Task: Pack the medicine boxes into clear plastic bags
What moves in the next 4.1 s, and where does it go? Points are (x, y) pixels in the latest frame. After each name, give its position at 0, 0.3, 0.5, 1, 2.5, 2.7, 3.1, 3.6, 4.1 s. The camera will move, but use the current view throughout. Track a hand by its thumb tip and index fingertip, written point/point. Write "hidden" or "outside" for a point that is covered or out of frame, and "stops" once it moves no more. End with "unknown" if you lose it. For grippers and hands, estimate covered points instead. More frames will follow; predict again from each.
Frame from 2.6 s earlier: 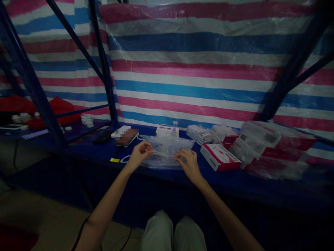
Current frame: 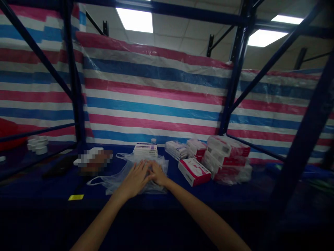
clear plastic bag with handles: (140, 176) (141, 174) (140, 178) (140, 178) (140, 178) (141, 180) (141, 179) (143, 182) (143, 182)
wrapped stack of white medicine boxes: (176, 150) (176, 150) (173, 150) (174, 149) (148, 166) (146, 168) (150, 166) (146, 168) (148, 166)
left hand: (152, 177)/(150, 164) (151, 179)/(148, 169) (150, 176)/(149, 165) (147, 179)/(147, 172) (141, 157)/(141, 150) (133, 149)/(132, 151) (145, 167)/(150, 165) (122, 175)/(129, 170) (130, 163)/(133, 159)
right hand: (146, 171)/(146, 162) (167, 152)/(164, 147) (168, 145)/(172, 137) (174, 145)/(173, 137) (161, 157)/(160, 150) (166, 157)/(162, 163) (165, 162)/(156, 161) (165, 172)/(162, 172) (160, 156)/(156, 159)

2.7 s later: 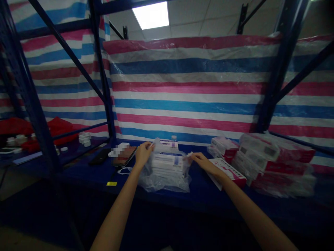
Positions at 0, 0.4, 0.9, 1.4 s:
left hand: (155, 146)/(154, 148) (167, 164)/(172, 163) (146, 170)/(152, 166) (152, 159)/(155, 156)
right hand: (188, 156)/(184, 162) (188, 161)/(178, 160) (188, 171)/(184, 171) (181, 155)/(177, 157)

